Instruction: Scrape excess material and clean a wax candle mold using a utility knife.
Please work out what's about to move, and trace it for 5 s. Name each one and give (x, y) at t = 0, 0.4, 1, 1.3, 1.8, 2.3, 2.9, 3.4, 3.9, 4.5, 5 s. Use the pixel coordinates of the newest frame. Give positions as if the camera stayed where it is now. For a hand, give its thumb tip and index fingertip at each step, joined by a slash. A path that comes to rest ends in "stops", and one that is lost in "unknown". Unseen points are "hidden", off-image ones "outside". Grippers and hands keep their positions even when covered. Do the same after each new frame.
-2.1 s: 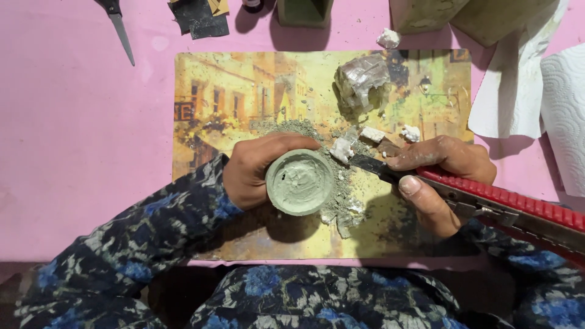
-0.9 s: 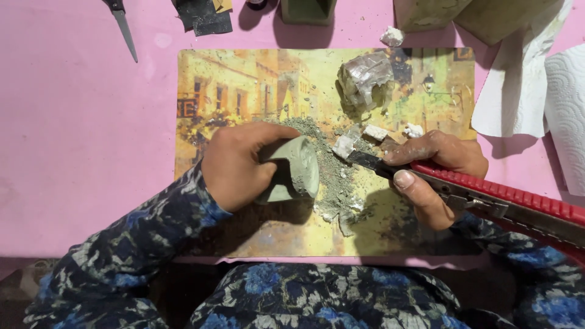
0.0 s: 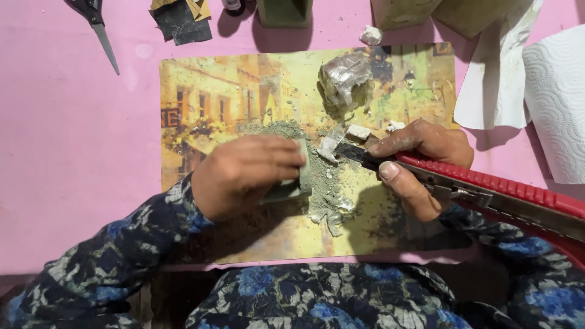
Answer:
gray-green cylindrical candle mold: (285, 174) (285, 160) (283, 167) (278, 168) (255, 167) (261, 170) (245, 147) (247, 141) (252, 140) stops
red utility knife: (462, 189) (462, 188) (461, 186) (456, 177) (401, 192) (362, 184) (292, 147) hidden hidden hidden hidden
left hand: (283, 178)/(296, 174) (303, 205)/(317, 154) (296, 220)/(283, 112) (273, 205)/(272, 117) (255, 211)/(259, 131) (272, 207)/(272, 139) (265, 182)/(251, 109) (266, 175)/(255, 105) (268, 171)/(257, 106) stops
right hand: (387, 164)/(382, 149) (387, 161)/(382, 146) (385, 162)/(379, 148) (386, 155)/(376, 142) (367, 126)/(344, 143) (352, 158)/(332, 157) (304, 140)/(329, 152) (289, 131)/(318, 137) (289, 135)/(320, 148) (290, 143)/(317, 154) (295, 151)/(315, 154)

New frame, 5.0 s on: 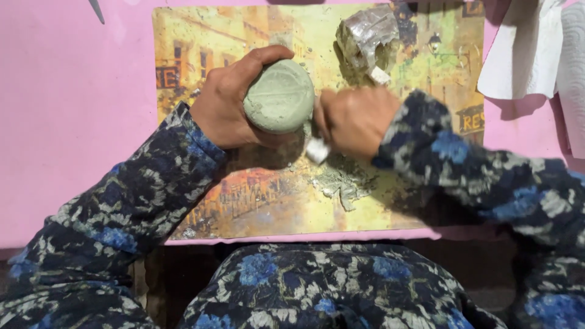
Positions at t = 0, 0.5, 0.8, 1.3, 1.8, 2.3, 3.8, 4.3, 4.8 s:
right hand: (318, 113)/(338, 119) (317, 111)/(341, 112) (314, 109)/(339, 114) (311, 112)/(334, 118) (314, 99)/(341, 93) (317, 89)/(346, 87) (311, 116)/(332, 128) (312, 119)/(336, 128) (311, 109)/(340, 115)

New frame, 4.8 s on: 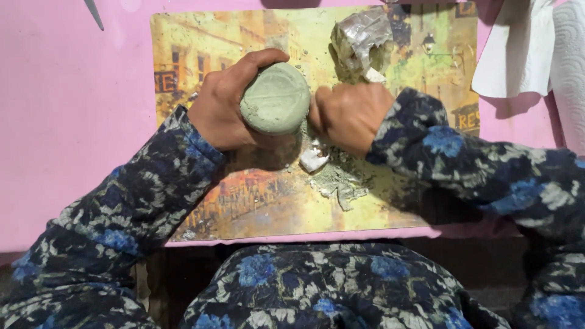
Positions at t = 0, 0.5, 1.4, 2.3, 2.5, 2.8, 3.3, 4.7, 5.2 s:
gray-green cylindrical candle mold: (275, 100) (277, 100) (290, 92) (288, 133) (291, 136) (295, 149) (293, 154) (272, 129) (281, 111)
red utility knife: hidden hidden (357, 108) (349, 101) (344, 110) (332, 116) (330, 121) (335, 105) (334, 107)
left hand: (288, 137)/(284, 60) (291, 147)/(281, 47) (291, 142)/(295, 46) (275, 87)/(299, 84) (286, 119)/(304, 93) (293, 115)/(313, 106) (291, 109)/(310, 121) (288, 91)/(283, 96) (293, 47)/(264, 72)
right hand: (308, 110)/(337, 115) (311, 116)/(338, 120) (365, 109)/(397, 111) (360, 100)/(376, 110) (355, 108)/(374, 120) (343, 115)/(369, 125) (344, 119)/(368, 128) (346, 107)/(369, 111) (344, 107)/(370, 109)

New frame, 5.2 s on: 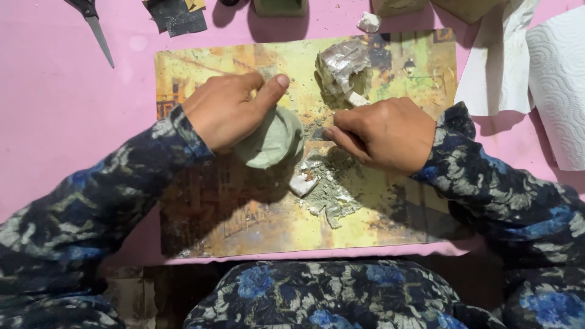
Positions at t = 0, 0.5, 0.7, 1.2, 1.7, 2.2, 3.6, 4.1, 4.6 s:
gray-green cylindrical candle mold: (271, 138) (269, 124) (267, 119) (266, 140) (268, 130) (274, 130) stops
red utility knife: (320, 134) (321, 134) (319, 131) (305, 146) hidden hidden hidden hidden hidden
left hand: (281, 81)/(254, 102) (266, 190)/(283, 71) (274, 165)/(274, 86) (279, 174)/(272, 105) (285, 165)/(262, 90) (289, 161)/(266, 85) (291, 162)/(270, 90) stops
right hand: (329, 135)/(353, 137) (331, 134)/(358, 137) (331, 132)/(353, 133) (308, 148)/(329, 146) (301, 150)/(320, 144) (306, 153)/(324, 146) (307, 151)/(328, 152) (308, 149)/(328, 149) (307, 146)/(328, 145)

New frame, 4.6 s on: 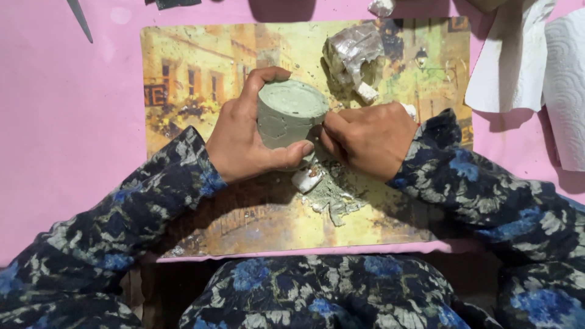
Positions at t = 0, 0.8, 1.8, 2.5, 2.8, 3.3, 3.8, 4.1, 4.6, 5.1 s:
left hand: (305, 150)/(285, 74) (303, 152)/(283, 77) (309, 152)/(270, 77) (314, 156)/(271, 83) stops
right hand: (321, 133)/(343, 132) (327, 134)/(343, 140) (324, 135)/(342, 149) (324, 136)/(346, 155) (324, 132)/(347, 150) (324, 129)/(345, 147) (323, 128)/(345, 146) (323, 126)/(344, 145) (322, 135)/(346, 152) (323, 131)/(346, 151)

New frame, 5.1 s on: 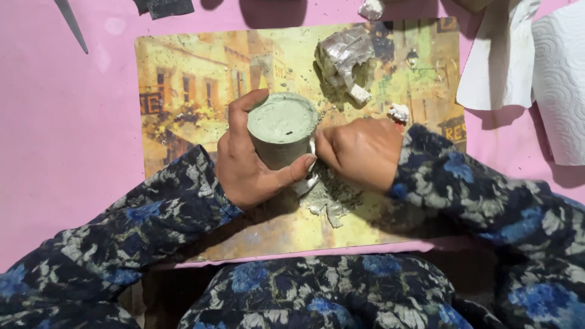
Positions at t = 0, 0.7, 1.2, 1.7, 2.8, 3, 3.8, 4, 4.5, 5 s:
gray-green cylindrical candle mold: (282, 128) (276, 131) (277, 135) (281, 136) (275, 136) (276, 132) (273, 127) (271, 125) (282, 140) (290, 161)
red utility knife: (399, 127) (398, 126) (397, 125) (397, 126) hidden hidden hidden hidden (431, 130) (446, 132)
left hand: (311, 161)/(265, 92) (288, 165)/(279, 88) (295, 177)/(278, 105) (306, 173)/(272, 105) (310, 165)/(263, 104) (311, 162)/(260, 101) (309, 158)/(256, 103) (305, 157)/(254, 102) (298, 182)/(287, 109) (285, 200)/(312, 121)
right hand: (316, 137)/(340, 156) (317, 133)/(340, 149) (313, 142)/(339, 152) (315, 145)/(338, 153) (317, 137)/(344, 155) (313, 124)/(337, 140) (317, 130)/(340, 151) (322, 124)/(346, 151) (324, 137)/(348, 141) (337, 129)/(368, 141)

